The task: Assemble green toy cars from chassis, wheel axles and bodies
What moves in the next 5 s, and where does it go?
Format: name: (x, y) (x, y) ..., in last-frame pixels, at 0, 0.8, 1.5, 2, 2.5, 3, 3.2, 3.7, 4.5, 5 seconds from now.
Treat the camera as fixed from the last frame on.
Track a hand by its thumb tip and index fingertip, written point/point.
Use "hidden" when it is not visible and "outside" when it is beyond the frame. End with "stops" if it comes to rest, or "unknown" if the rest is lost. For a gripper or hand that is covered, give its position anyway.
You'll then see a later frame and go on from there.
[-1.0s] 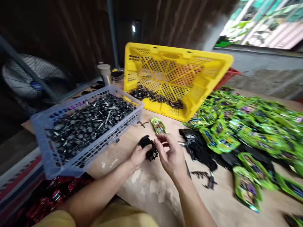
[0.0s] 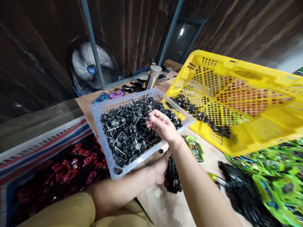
black toy car chassis: (172, 175) (195, 201) (196, 209) (191, 204) (187, 201) (186, 196) (182, 184) (179, 176) (195, 177) (195, 179)
metal axle with black wheels: (144, 118) (204, 192) (206, 198) (200, 196) (199, 194) hidden hidden hidden hidden hidden
green toy car body: (195, 148) (195, 148) (195, 148) (195, 148) (195, 148) (195, 148) (203, 151) (187, 166) (192, 183) (194, 184)
left hand: (170, 148)/(181, 162) (197, 170)/(208, 195) (205, 178)/(211, 207) (198, 181)/(208, 206) (192, 174)/(209, 207) (196, 176)/(202, 189) (192, 166)/(196, 173) (188, 160)/(188, 161) (198, 169)/(200, 161) (199, 172)/(201, 162)
right hand: (149, 119)/(149, 122) (209, 205)/(206, 202) (203, 206)/(208, 210) (209, 208)/(211, 202) (207, 203)/(206, 193) (199, 165)/(202, 160) (207, 159)/(203, 160) (191, 177)/(194, 165) (198, 192)/(197, 175) (198, 195)/(199, 177)

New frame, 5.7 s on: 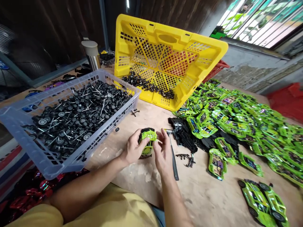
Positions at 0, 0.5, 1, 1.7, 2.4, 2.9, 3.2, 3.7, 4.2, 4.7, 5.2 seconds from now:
black toy car chassis: (143, 135) (149, 136) (155, 137) (159, 145) hidden hidden hidden (160, 155) hidden hidden hidden
green toy car body: (148, 142) (150, 147) (158, 144) (162, 149) (170, 151) (161, 157) (160, 158) (163, 151) (156, 153) (158, 148) (157, 147)
left hand: (150, 138)/(151, 133) (154, 146)/(155, 143) (157, 143)/(157, 137) (162, 149)/(166, 145) (167, 152)/(172, 152) (157, 156)/(158, 150) (159, 158)/(160, 156) (153, 156)/(158, 147) (152, 155)/(156, 151) (158, 157)/(158, 152) (153, 155)/(153, 148)
right hand: (152, 140)/(158, 129) (158, 127)/(156, 137) (174, 125)/(160, 132) (178, 131)/(167, 137) (178, 133)/(173, 145) (175, 147)/(166, 153) (171, 149)/(164, 158) (162, 155)/(163, 145) (157, 156)/(155, 150) (148, 148)/(156, 140) (148, 153)/(154, 143)

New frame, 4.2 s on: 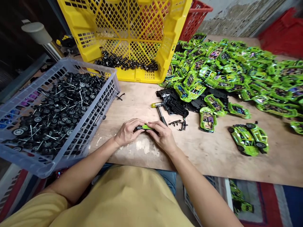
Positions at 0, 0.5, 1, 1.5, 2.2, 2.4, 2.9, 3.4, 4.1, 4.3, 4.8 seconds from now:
black toy car chassis: hidden hidden hidden hidden (137, 128) (137, 127) (138, 127) (147, 137) (149, 128) (146, 129) (144, 129)
green toy car body: (145, 127) (142, 121) (142, 121) (143, 126) (137, 134) (137, 132) (138, 133) (147, 131) hidden hidden hidden
small hammer with yellow tip: (162, 119) (162, 119) (162, 119) (162, 119) (175, 117) (159, 139) (175, 127) (166, 121) (164, 128) (179, 130) (154, 124)
left hand: (144, 130)/(146, 126) (148, 131)/(147, 127) (144, 130)/(143, 124) (142, 131)/(145, 119) (135, 125)/(129, 128) (137, 124)/(131, 128) (137, 124)/(131, 126) (141, 137)/(133, 128) (155, 131)/(154, 137) (152, 131)/(149, 139) (152, 133)/(146, 140)
right hand: (148, 130)/(146, 125) (132, 124)/(141, 115) (133, 129)/(140, 119) (135, 130)/(139, 123) (175, 127)/(172, 121) (169, 149)/(166, 135) (169, 142)/(169, 128) (157, 139)/(165, 119) (166, 136)/(165, 127) (172, 142)/(174, 126) (161, 133)/(158, 121)

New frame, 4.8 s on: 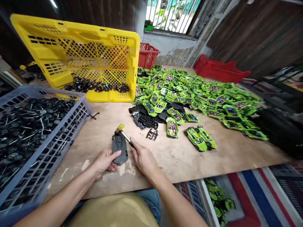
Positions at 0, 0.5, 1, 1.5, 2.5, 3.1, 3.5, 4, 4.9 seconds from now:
green toy car body: hidden (134, 146) (219, 129) (226, 141) stops
small hammer with yellow tip: (130, 141) (137, 143) stops
green toy car body: (172, 128) (172, 128) (172, 128) (174, 126) (121, 150) stops
black toy car chassis: hidden hidden hidden hidden (139, 119) (92, 135) (94, 136) (97, 134) (100, 132)
small black wheel gearbox: hidden hidden hidden hidden hidden hidden (119, 90) (116, 123) (107, 137)
left hand: (126, 151)/(123, 159) (128, 152)/(130, 140) (129, 147)/(131, 138) (129, 148)/(131, 142) (105, 130)/(112, 133) (88, 132)/(95, 130) (91, 132)/(98, 130) (95, 131)/(99, 128) (104, 129)/(106, 130)
right hand: (135, 149)/(132, 137) (131, 151)/(134, 143) (219, 132)/(224, 128) (170, 132)/(173, 126) (142, 124)/(140, 121) (118, 97)/(117, 94) (116, 94)/(119, 93) (116, 122)/(117, 120) (108, 135)/(109, 134)

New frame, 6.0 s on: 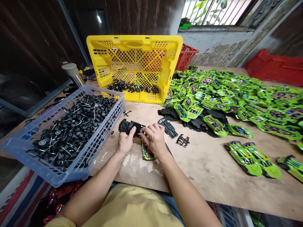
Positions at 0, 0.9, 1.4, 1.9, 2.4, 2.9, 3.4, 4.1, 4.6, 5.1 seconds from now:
green toy car body: (148, 151) (148, 151) (148, 151) (148, 151) (148, 151) (147, 145) (147, 147) (142, 140) (145, 144) (144, 142)
black toy car chassis: (132, 129) (129, 134) (123, 128) (123, 135) (134, 138) (129, 137) (127, 138) (135, 135) (139, 134) (137, 134)
small black wheel gearbox: (141, 132) (134, 137) (129, 141) (124, 144) (134, 148) (130, 146) (130, 145) hidden hidden hidden
metal axle with black wheels: hidden hidden (62, 145) (103, 115) (134, 129) (129, 129) (126, 129) hidden hidden hidden
left hand: (135, 127)/(134, 124) (129, 132)/(134, 130) (126, 130)/(129, 127) (114, 123)/(131, 125) (123, 122)/(143, 127) (121, 124)/(137, 129) (121, 125)/(130, 124) (131, 129)/(138, 124) (136, 134)/(140, 124) (137, 136)/(138, 124)
right hand: (141, 132)/(141, 131) (142, 131)/(146, 125) (63, 150)/(61, 147) (105, 113)/(106, 110) (138, 129)/(138, 126) (141, 151)/(145, 137) (152, 144)/(153, 139) (141, 146)/(143, 132) (147, 147)/(146, 136) unknown

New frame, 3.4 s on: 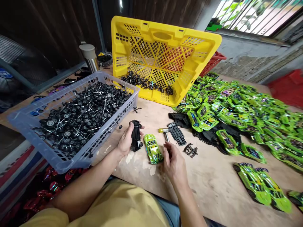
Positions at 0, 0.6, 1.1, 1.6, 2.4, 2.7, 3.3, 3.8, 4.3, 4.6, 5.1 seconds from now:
green toy car body: (153, 149) (151, 141) (153, 145) (153, 144) (154, 143) (159, 148) (164, 151) (163, 156) (163, 152) (164, 151) (171, 156)
black toy car chassis: (136, 136) (146, 136) (150, 135) (149, 135) (151, 132) (159, 136) (162, 144) hidden hidden hidden hidden
left hand: (133, 121)/(141, 121) (145, 129)/(150, 124) (149, 135)/(153, 124) (149, 137)/(151, 124) (155, 137)/(154, 133) (161, 142)/(160, 139) (162, 151)/(162, 147) (163, 151)/(167, 151) (168, 157)/(169, 151) (165, 153)/(166, 152) (172, 153)/(176, 150)
right hand: (162, 148)/(162, 142) (151, 148)/(154, 133) (156, 150)/(156, 138) unknown

